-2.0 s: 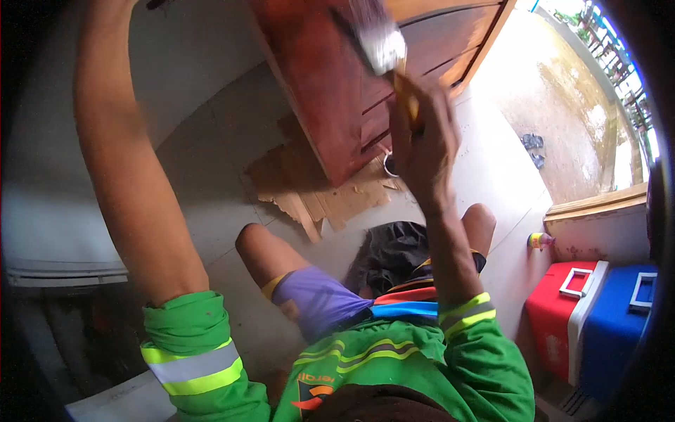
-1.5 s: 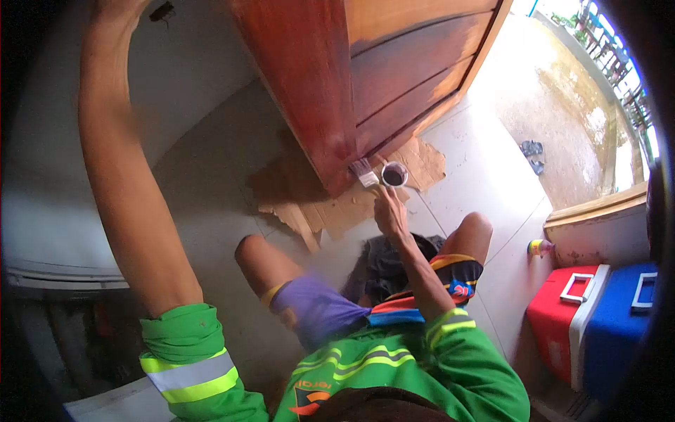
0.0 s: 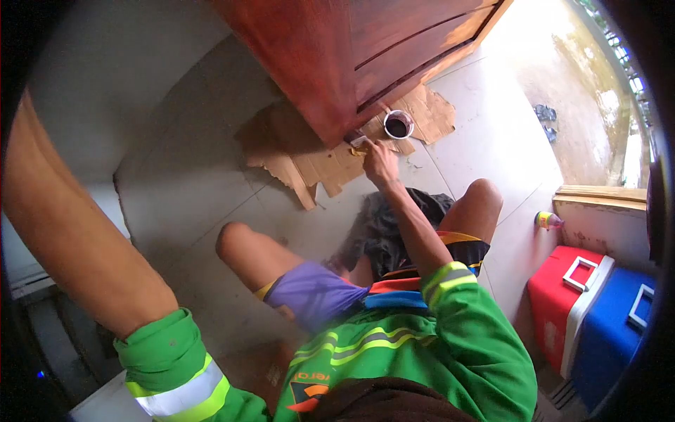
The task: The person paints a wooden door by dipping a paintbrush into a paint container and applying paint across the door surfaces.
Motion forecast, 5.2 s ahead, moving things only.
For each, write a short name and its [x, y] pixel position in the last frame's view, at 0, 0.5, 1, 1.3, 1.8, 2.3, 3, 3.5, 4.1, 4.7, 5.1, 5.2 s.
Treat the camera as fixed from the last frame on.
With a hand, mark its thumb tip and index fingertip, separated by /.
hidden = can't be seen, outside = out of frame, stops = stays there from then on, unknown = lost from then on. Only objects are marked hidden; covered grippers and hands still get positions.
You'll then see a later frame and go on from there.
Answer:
paintbrush with yellow and blue handle: [361, 143] [361, 140] [362, 149] [356, 149] [338, 160] [362, 151] [353, 137] [367, 44] outside hidden hidden hidden
left hand: [124, 23]/outside [139, 41]/[140, 12] [153, 51]/[149, 22] [156, 58]/[150, 27] [153, 54]/[149, 25] [129, 45]/[131, 16] unknown
right hand: [370, 154]/[366, 143] [364, 156]/[364, 146] [364, 166]/[368, 156] [350, 162]/[354, 157] [342, 171]/[345, 166] [367, 173]/[364, 160] [361, 159]/[359, 143] [388, 93]/[376, 72] [398, 11]/outside unknown

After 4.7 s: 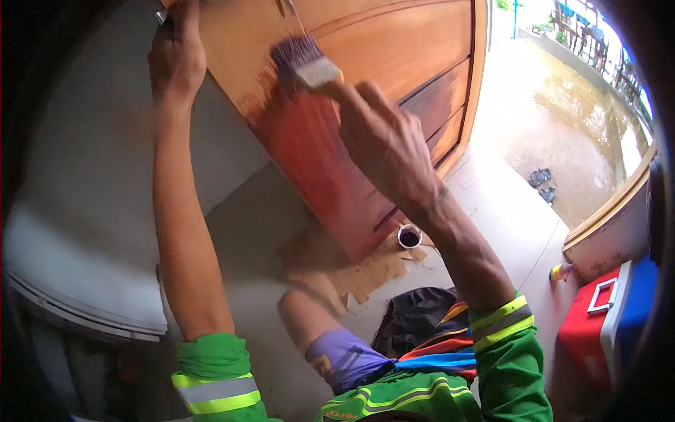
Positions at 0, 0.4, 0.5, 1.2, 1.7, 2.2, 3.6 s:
paintbrush with yellow and blue handle: [327, 78] [330, 80] [320, 45] [333, 92] [335, 158] [276, 83] [287, 141]
left hand: [188, 1]/outside outside outside outside outside outside outside
right hand: [353, 125]/[340, 92] [352, 73]/[344, 70] [349, 39]/[343, 33] [370, 124]/[358, 105] [362, 178]/[352, 147] [324, 142]/[294, 111] [316, 168]/[317, 149]

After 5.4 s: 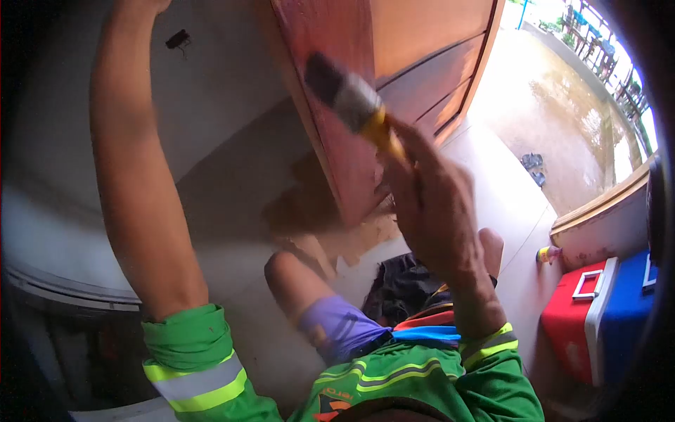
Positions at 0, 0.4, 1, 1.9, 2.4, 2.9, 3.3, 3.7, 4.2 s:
paintbrush with yellow and blue handle: [369, 114] [369, 103] [368, 87] [398, 116] [402, 172] [402, 194] [417, 192] [420, 195] [413, 195]

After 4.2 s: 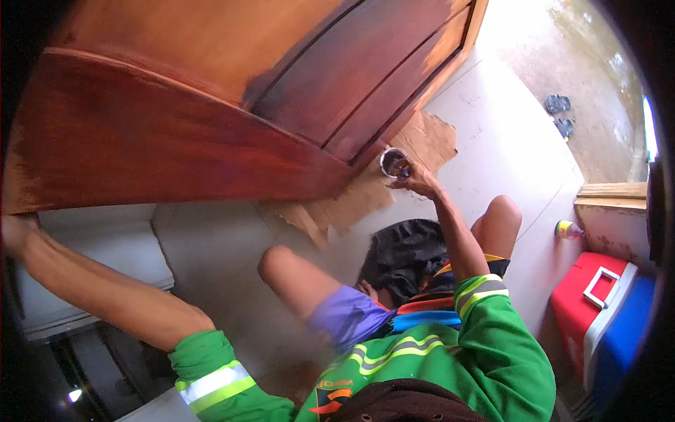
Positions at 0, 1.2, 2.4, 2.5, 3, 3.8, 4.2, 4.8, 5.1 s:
paintbrush with yellow and blue handle: [403, 171] outside hidden hidden hidden hidden hidden hidden outside

